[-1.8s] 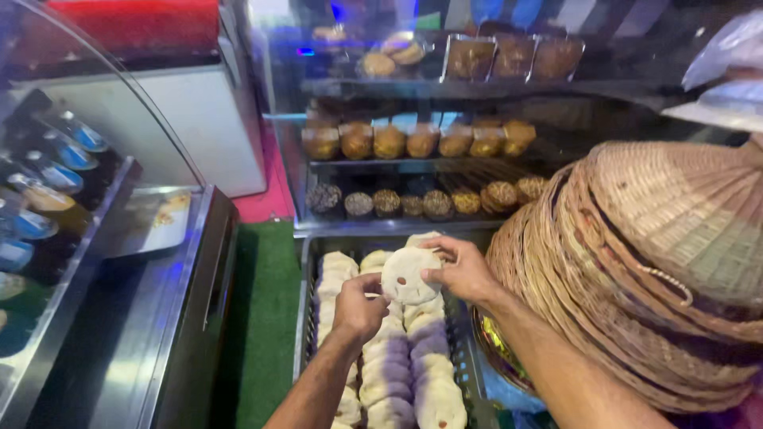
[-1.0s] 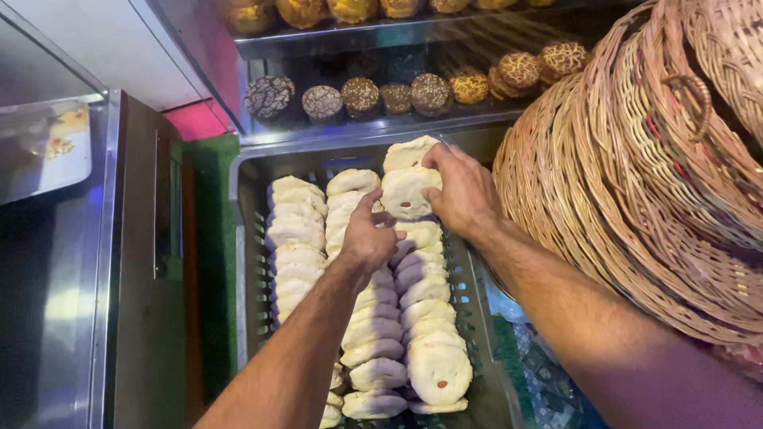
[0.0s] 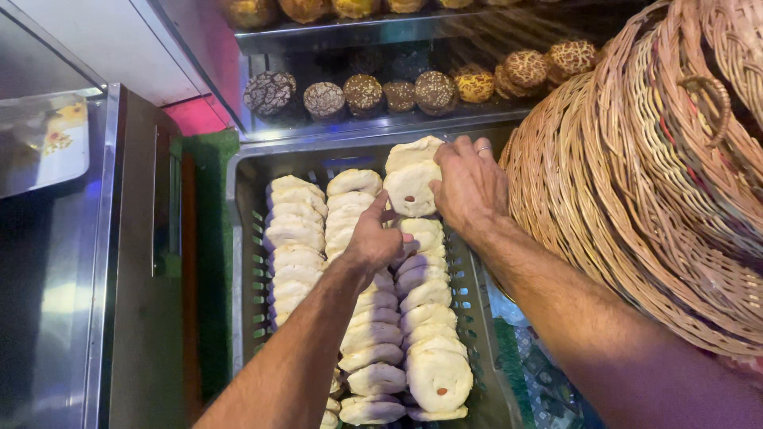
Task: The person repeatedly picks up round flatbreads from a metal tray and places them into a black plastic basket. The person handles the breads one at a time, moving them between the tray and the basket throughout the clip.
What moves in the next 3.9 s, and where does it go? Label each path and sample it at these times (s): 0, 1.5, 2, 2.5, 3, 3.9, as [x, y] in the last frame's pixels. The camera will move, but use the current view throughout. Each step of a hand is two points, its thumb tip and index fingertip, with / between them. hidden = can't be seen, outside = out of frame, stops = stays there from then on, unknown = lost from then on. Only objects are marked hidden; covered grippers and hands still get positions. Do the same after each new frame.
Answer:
left hand: [420, 244]/[389, 193] outside unknown
right hand: [434, 185]/[440, 166] outside unknown

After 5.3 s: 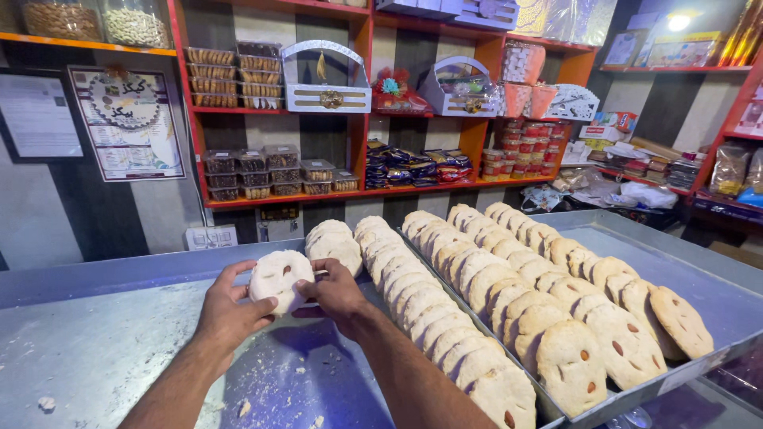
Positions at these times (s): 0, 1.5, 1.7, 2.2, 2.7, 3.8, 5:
round dimpled flatbread: [283, 281] [295, 288] [312, 289] [367, 308] [519, 356] hidden hidden
left hand: [277, 305]/[254, 264] [283, 309]/[272, 261] [300, 312]/[289, 257] [352, 334]/[350, 267] [507, 391]/[496, 296] unknown
right hand: [294, 284]/[303, 273] [319, 295]/[318, 266] [336, 297]/[336, 265] [395, 330]/[398, 285] [543, 403]/[563, 322] unknown

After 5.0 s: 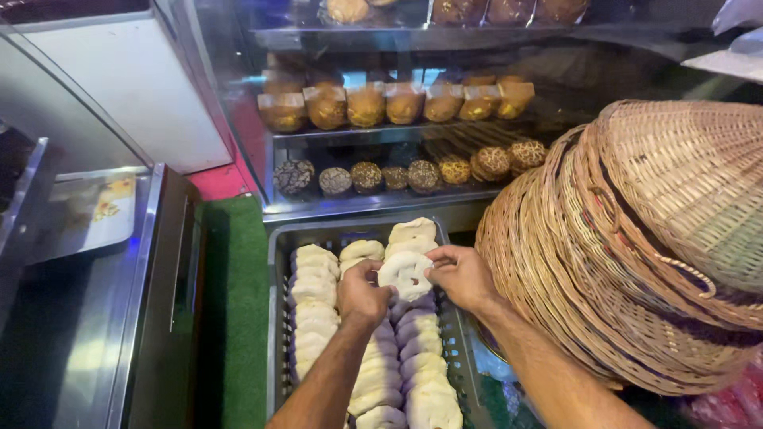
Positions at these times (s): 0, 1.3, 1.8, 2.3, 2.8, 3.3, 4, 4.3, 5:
left hand: [393, 293]/[385, 268] [407, 290]/[390, 281] [391, 291]/[381, 280] [349, 282]/[336, 271] [189, 309]/[167, 293] outside unknown
right hand: [428, 276]/[429, 256] [437, 271]/[439, 266] [429, 273]/[430, 259] [395, 271]/[394, 251] [255, 298]/[256, 272] outside unknown

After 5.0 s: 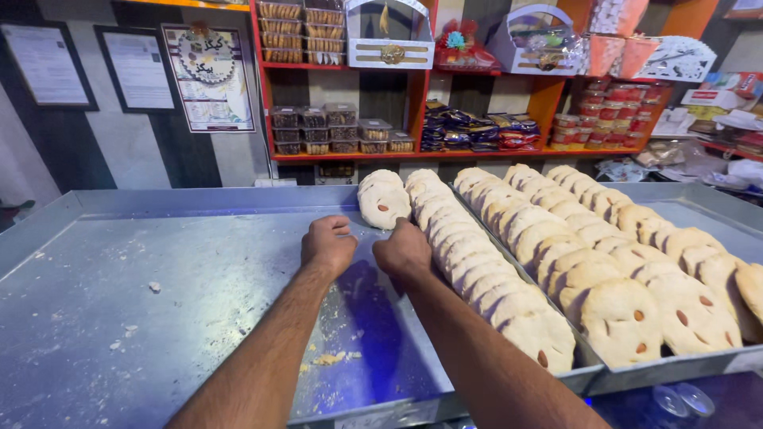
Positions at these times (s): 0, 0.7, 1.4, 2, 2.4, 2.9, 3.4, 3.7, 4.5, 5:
round flatbread with central almond: [385, 206] [385, 206] [358, 211] [314, 262] [309, 266] [302, 268] [324, 259] [370, 263] outside outside
left hand: [356, 239]/[347, 223] [376, 223]/[369, 211] [344, 232]/[332, 217] [313, 265]/[293, 222] [316, 278]/[301, 232] [299, 276]/[291, 247] [314, 275]/[308, 241] [362, 274]/[353, 234] outside/[672, 407] outside
right hand: [380, 245]/[396, 229] [388, 231]/[405, 215] [368, 233]/[392, 225] [322, 267]/[337, 270] [323, 269]/[340, 249] [313, 272]/[336, 239] [339, 266]/[362, 241] [384, 269]/[416, 247] outside unknown

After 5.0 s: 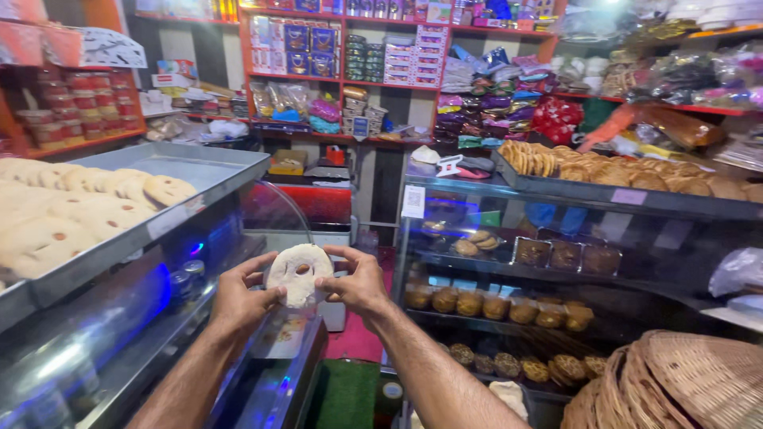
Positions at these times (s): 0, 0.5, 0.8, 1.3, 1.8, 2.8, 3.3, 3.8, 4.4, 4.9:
round flatbread with central almond: [300, 275] [424, 283] [476, 329] [523, 412] [525, 425] [521, 422] [517, 420] [517, 417] [516, 412] hidden
left hand: [287, 291]/[273, 253] [402, 301]/[391, 269] [456, 344]/[446, 324] [511, 426]/[503, 412] outside outside outside [455, 408]/[449, 399] [365, 367]/[361, 352] [196, 332]/[192, 308]
right hand: [313, 284]/[321, 249] [422, 296]/[428, 270] [477, 344]/[483, 318] [533, 425]/[535, 406] [534, 422]/[531, 408] [528, 426]/[526, 415] [526, 425]/[524, 410] [497, 398]/[495, 380] [419, 366]/[418, 347] [289, 333]/[286, 310]

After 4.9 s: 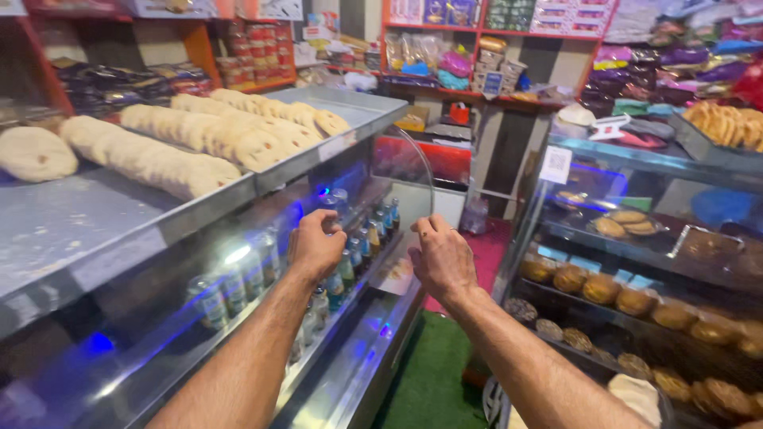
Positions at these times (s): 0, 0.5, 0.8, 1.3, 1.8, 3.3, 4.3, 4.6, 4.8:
round flatbread with off-centre almond: [37, 155] [37, 155] [37, 155] [37, 155] [18, 162] [30, 183] [16, 185] [12, 205] [0, 212]
left hand: [339, 235]/[337, 215] [159, 180]/[159, 154] [45, 176]/[45, 154] outside outside [20, 195]/outside outside outside outside
right hand: [413, 254]/[414, 232] [240, 203]/[239, 179] [133, 179]/[129, 152] [64, 184]/[66, 163] [42, 172]/[39, 154] [52, 181]/[27, 150] [27, 182]/[31, 159] [14, 192]/[25, 178] [5, 194]/[16, 184]

